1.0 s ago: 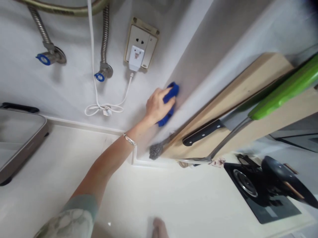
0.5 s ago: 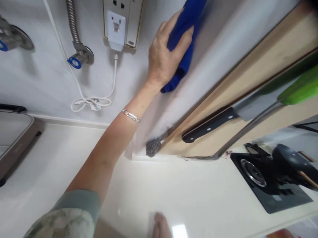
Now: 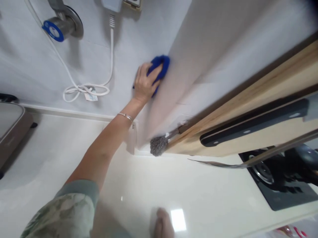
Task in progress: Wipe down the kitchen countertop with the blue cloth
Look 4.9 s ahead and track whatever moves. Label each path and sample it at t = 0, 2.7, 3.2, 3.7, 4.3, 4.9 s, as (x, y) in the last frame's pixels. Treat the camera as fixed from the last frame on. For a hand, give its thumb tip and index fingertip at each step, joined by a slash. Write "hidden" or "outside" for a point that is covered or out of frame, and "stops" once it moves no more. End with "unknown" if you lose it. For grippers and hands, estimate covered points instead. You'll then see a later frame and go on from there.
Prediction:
blue cloth: (156, 71) (112, 126) (121, 129) (127, 162) (160, 211) (175, 211)
left hand: (160, 78)/(159, 67) (111, 123)/(108, 118) (123, 128)/(126, 127) (129, 165)/(133, 160) (164, 215)/(165, 197) (148, 200)/(147, 189)

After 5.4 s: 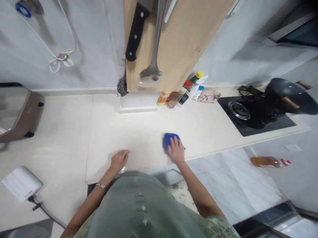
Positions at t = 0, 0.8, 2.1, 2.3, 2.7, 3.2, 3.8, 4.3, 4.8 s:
blue cloth: (171, 143) (135, 152) (145, 150) (145, 150) (145, 150) (142, 144) (144, 127) (135, 153) (133, 140)
left hand: (126, 154)/(130, 152) (128, 188)/(132, 190) (122, 188)/(126, 188) unknown
right hand: (169, 146)/(170, 138) (131, 156)/(131, 146) unknown

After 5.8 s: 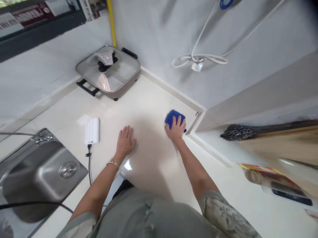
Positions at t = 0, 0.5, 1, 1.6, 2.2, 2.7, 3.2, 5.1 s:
blue cloth: (175, 121) (159, 170) (123, 131) (151, 100) (167, 149) (128, 146) (113, 121) (152, 89)
left hand: (134, 139)/(132, 129) (127, 146)/(129, 140) (122, 161)/(124, 155) (121, 160)/(126, 158) (123, 159)/(126, 157) (114, 158)/(119, 158) (120, 160)/(124, 162) (120, 161)/(124, 160)
right hand: (167, 125)/(174, 117) (154, 181)/(153, 167) (121, 141)/(119, 130) (146, 106)/(150, 98) (160, 157)/(164, 145) (126, 159)/(123, 146) (109, 130)/(108, 120) (147, 94)/(150, 87)

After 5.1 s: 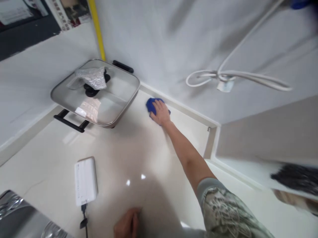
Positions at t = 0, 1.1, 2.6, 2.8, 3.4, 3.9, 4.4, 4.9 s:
blue cloth: (156, 106) (238, 218) outside outside outside outside outside outside
left hand: (133, 217)/(138, 213) (167, 218)/(167, 213) (205, 218)/(203, 213) (204, 219)/(204, 215) (202, 219)/(201, 214) (201, 216)/(200, 211) (211, 233)/(207, 226) outside/(213, 234)
right hand: (151, 113)/(153, 103) (225, 221)/(236, 209) outside/(230, 228) outside/(229, 227) outside/(228, 227) outside/(223, 232) outside outside

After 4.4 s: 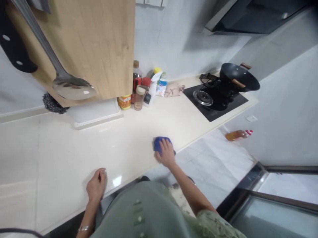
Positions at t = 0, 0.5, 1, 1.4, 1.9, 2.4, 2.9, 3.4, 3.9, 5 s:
blue cloth: (162, 145) (167, 122) (116, 152) (156, 157) (158, 156) (90, 196) (108, 191) (165, 157) (163, 158) (149, 166)
left hand: (102, 173)/(104, 170) (106, 172)/(109, 170) (104, 172)/(107, 169) (106, 172)/(108, 168) (91, 187)/(95, 183) (64, 232)/(72, 222) (71, 216)/(77, 210) (118, 217)/(118, 213) (128, 224)/(132, 223) (113, 187)/(114, 183)
right hand: (157, 152)/(160, 142) (159, 122)/(167, 118) (112, 165)/(109, 152) (156, 170)/(151, 159) (159, 168)/(152, 158) (94, 214)/(81, 205) (115, 200)/(101, 201) (172, 164)/(164, 166) (167, 166)/(161, 167) (154, 173)/(145, 174)

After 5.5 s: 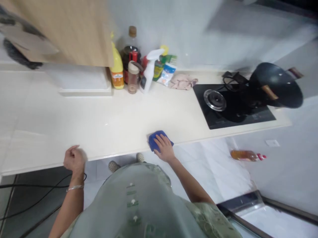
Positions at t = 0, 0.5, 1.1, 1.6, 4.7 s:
blue cloth: (159, 141) (202, 131) (183, 136) (147, 144) (174, 131)
left hand: (74, 151)/(77, 147) (75, 148)/(75, 143) (78, 147)/(80, 144) (80, 147)/(82, 143) unknown
right hand: (154, 149)/(154, 139) (196, 133)/(200, 127) (176, 138)/(182, 132) (141, 153)/(142, 142) (169, 133)/(176, 126)

